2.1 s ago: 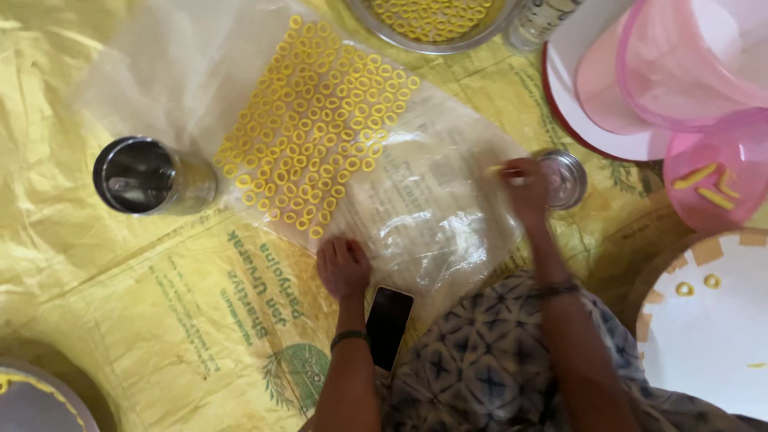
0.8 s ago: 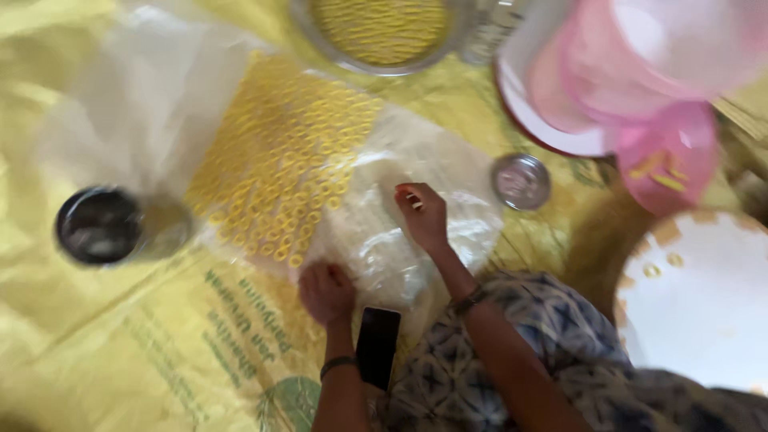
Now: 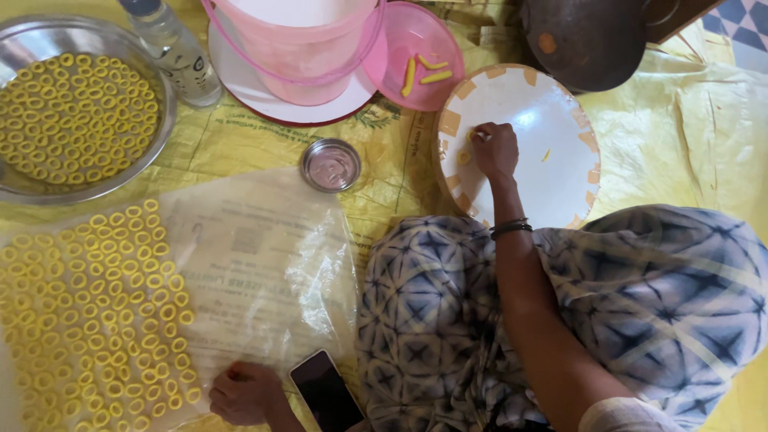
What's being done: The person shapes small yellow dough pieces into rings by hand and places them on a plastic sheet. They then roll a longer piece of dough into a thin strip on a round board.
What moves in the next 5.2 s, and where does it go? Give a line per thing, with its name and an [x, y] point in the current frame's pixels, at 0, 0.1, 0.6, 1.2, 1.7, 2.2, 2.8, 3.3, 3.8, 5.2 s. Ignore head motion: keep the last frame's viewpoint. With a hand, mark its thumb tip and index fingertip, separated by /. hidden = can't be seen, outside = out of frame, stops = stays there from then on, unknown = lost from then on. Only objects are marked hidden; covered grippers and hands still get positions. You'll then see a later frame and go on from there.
small yellow dough ring: [475, 133] [475, 135] [290, 204] [191, 332] [192, 331] [192, 331] [192, 331] [192, 331] [192, 331] hidden
small yellow dough ring: [463, 157] [463, 157] [463, 157] [463, 157] [463, 157] [439, 148] [337, 224] [248, 291] [200, 351] hidden
left hand: [228, 366]/[233, 376] [231, 366]/[235, 375] [247, 355]/[249, 361] [247, 350]/[247, 358] [246, 353]/[250, 360] [231, 365]/[234, 372] [238, 361]/[238, 366] [245, 351]/[247, 359] [251, 349]/[254, 358] [228, 354]/[227, 363]
right hand: [476, 134]/[478, 129] [476, 133]/[478, 130] [310, 191]/[306, 186] [206, 317]/[203, 313] [235, 285]/[229, 280] [436, 144]/[436, 139] [473, 139]/[474, 138] [271, 272]/[265, 269] [218, 336]/[218, 330] [493, 148]/[489, 145]

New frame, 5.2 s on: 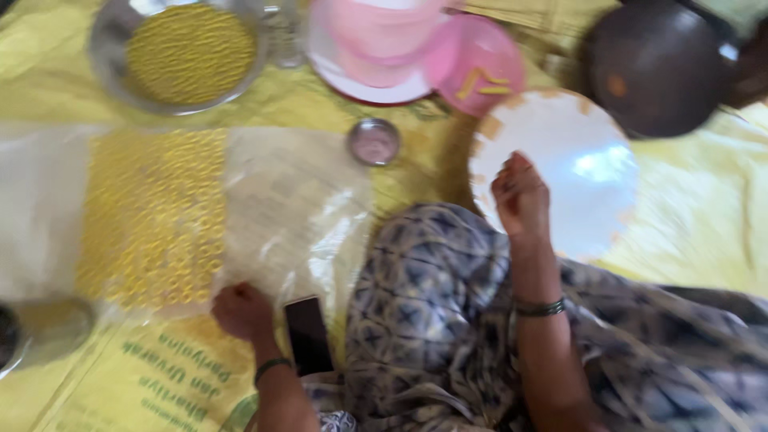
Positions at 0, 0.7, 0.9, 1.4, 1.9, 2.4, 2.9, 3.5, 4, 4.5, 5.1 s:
left hand: [236, 276]/[233, 284] [513, 257]/[510, 238] [531, 300]/[515, 294] [498, 299]/[493, 295] [516, 214]/[512, 153] [485, 209]/[486, 146] [482, 211]/[485, 146] [484, 209]/[487, 152] stops
right hand: [521, 161]/[518, 158] [723, 190]/[699, 205] [675, 209]/[674, 206] [646, 210]/[657, 193] [648, 209]/[648, 196] [647, 212]/[662, 191] [662, 216]/[673, 188] stops

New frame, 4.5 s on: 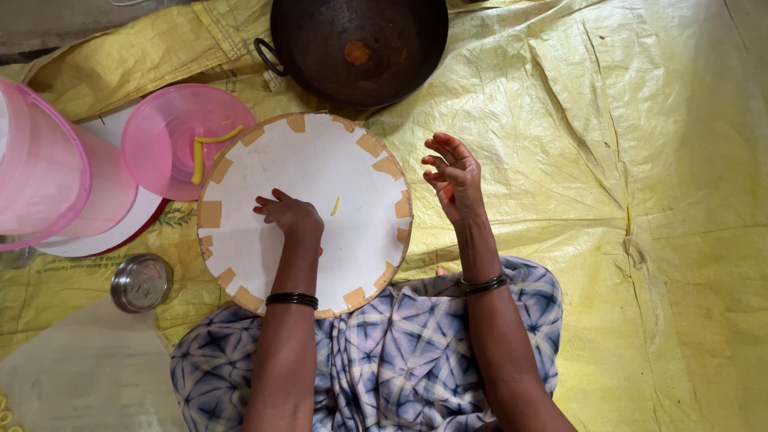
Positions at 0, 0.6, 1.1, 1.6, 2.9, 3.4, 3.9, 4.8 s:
left hand: [308, 255]/[276, 193] [307, 255]/[278, 197] [307, 256]/[278, 199] [307, 256]/[281, 204] [306, 256]/[275, 198] [308, 258]/[286, 202] [324, 249]/[281, 186] [311, 253]/[285, 186]
right hand: [435, 171]/[437, 138] [437, 172]/[438, 136] [438, 165]/[438, 137] [439, 171]/[438, 139] [433, 166]/[438, 139] [411, 170]/[403, 159] [364, 224]/[347, 217] [401, 179]/[397, 168]

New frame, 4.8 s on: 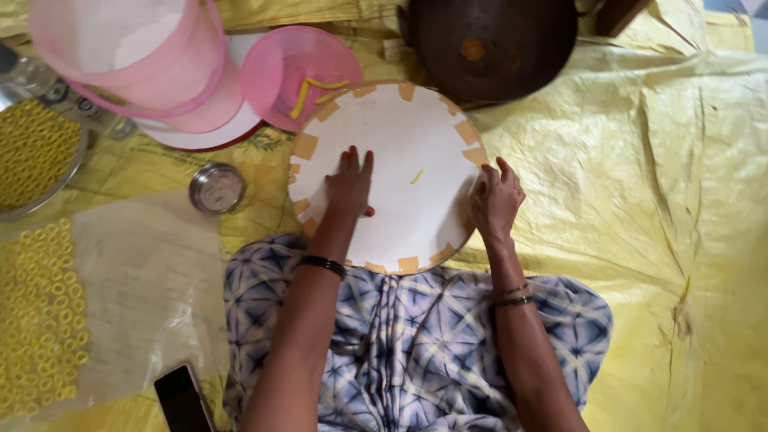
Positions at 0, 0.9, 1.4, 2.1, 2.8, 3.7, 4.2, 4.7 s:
long yellow dough strip: [326, 85] [326, 85] [326, 85] [310, 60] [400, 145] stops
left hand: [369, 216]/[369, 147] [374, 202]/[363, 155] [321, 90]/[320, 72] [323, 64]/[317, 58] [346, 107]/[342, 98] [341, 68]/[341, 65] [376, 119]/[374, 115] [392, 142]/[395, 133]
right hand: [480, 178]/[480, 166] [361, 157]/[364, 128] [358, 159]/[366, 132] [353, 157]/[363, 131] [350, 159]/[358, 133] [349, 160]/[360, 135] [346, 172]/[346, 156] [406, 211]/[395, 208]

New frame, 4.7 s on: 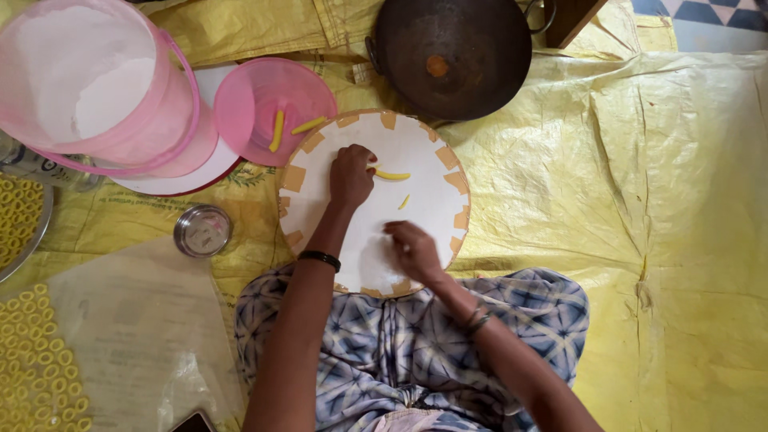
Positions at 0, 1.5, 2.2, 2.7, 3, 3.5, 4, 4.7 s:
long yellow dough strip: [389, 175] [384, 196] [382, 193] [372, 221] [368, 202] hidden hidden hidden
left hand: [374, 167]/[376, 159] [431, 198]/[409, 165] [434, 187]/[413, 152] [394, 213]/[401, 207] [356, 197]/[358, 183] [405, 160]/[377, 129] [389, 174]/[357, 146] [411, 153]/[388, 116]
right hand: [396, 233]/[385, 231] [476, 185]/[471, 179] [468, 185]/[462, 178] [471, 180]/[465, 173] [472, 180]/[466, 173] [472, 185]/[466, 177] stops

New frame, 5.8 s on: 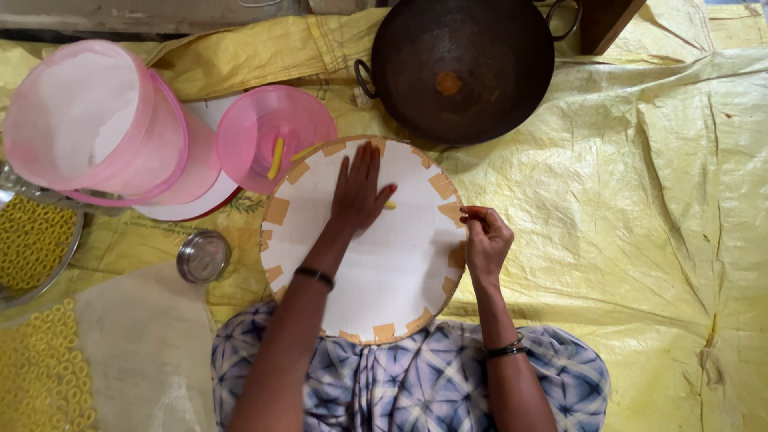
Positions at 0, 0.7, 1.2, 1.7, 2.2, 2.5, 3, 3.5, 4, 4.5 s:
long yellow dough strip: [372, 203] [350, 246] [369, 215] [356, 239] [363, 229] [373, 202] [357, 258] [375, 208] [367, 239] [372, 231]
left hand: [395, 185]/[375, 146] [366, 282]/[347, 239] [402, 182]/[377, 144] [390, 250]/[382, 210] [425, 229]/[408, 184] [433, 159]/[407, 120] [411, 296]/[398, 247] [442, 173]/[418, 136] [374, 236]/[359, 195] [383, 216]/[361, 176]

